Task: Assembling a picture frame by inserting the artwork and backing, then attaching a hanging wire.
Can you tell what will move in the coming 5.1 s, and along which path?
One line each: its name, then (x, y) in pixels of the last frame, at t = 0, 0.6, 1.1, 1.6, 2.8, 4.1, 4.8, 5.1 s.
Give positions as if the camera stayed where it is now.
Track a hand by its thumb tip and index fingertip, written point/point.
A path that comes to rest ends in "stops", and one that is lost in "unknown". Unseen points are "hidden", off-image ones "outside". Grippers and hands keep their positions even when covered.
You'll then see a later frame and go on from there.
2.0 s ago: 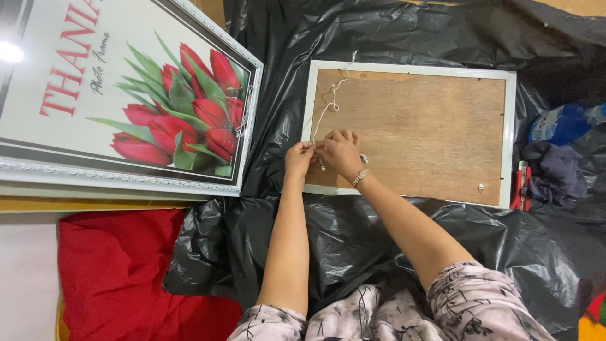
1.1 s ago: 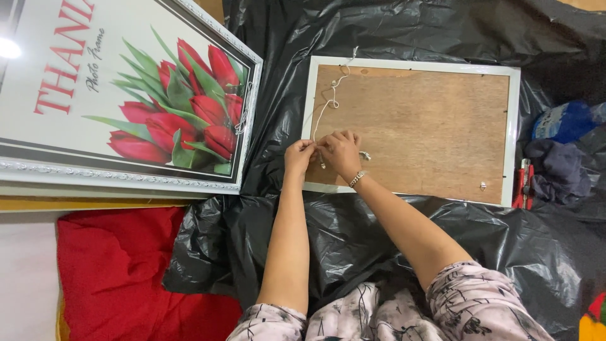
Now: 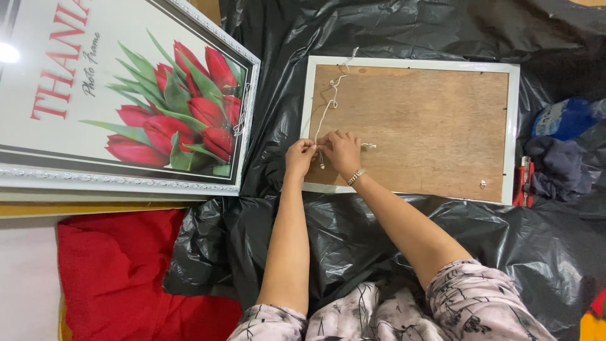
right hand: (323, 148)/(325, 144) (323, 150)/(322, 147) (318, 149)/(317, 148) (320, 157)/(317, 151) (317, 161)/(315, 155) (317, 161)/(320, 155) (317, 155)/(318, 154) (317, 154)/(317, 153)

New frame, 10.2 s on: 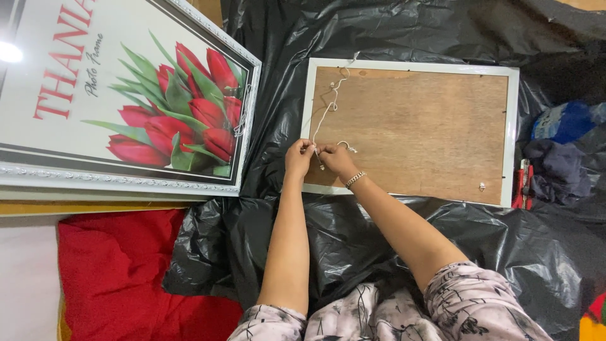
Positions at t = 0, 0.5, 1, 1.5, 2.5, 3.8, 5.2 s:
right hand: (318, 157)/(314, 155) (317, 162)/(321, 157) (318, 157)/(322, 150) (320, 156)/(323, 153) (322, 152)/(320, 155) (322, 147)/(322, 153) (328, 143)/(330, 138)

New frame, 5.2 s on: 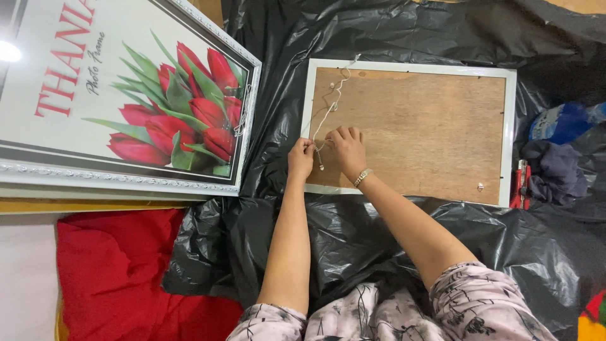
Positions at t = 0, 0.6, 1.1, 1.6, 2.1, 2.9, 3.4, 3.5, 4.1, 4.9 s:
right hand: (327, 143)/(330, 138) (322, 152)/(326, 149) (322, 152)/(325, 149) (322, 152)/(326, 148) (323, 153)/(324, 152) (322, 156)/(320, 154) (319, 164)/(319, 157) (318, 164)/(320, 158) (318, 160)/(321, 159) (322, 159)/(325, 159)

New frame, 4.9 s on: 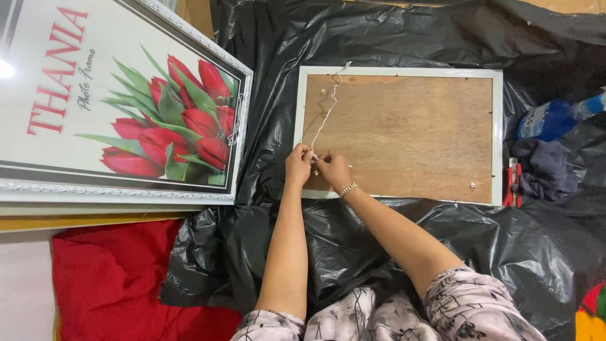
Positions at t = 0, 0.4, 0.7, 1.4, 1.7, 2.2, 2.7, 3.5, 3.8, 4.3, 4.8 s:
right hand: (316, 163)/(320, 163) (318, 161)/(321, 164) (317, 159)/(320, 164) (312, 163)/(313, 166) (311, 160)/(312, 165) (314, 160)/(317, 168) (316, 153)/(312, 157) (318, 162)/(318, 156) (318, 159)/(319, 156) (318, 159)/(319, 150) (314, 159)/(317, 156)

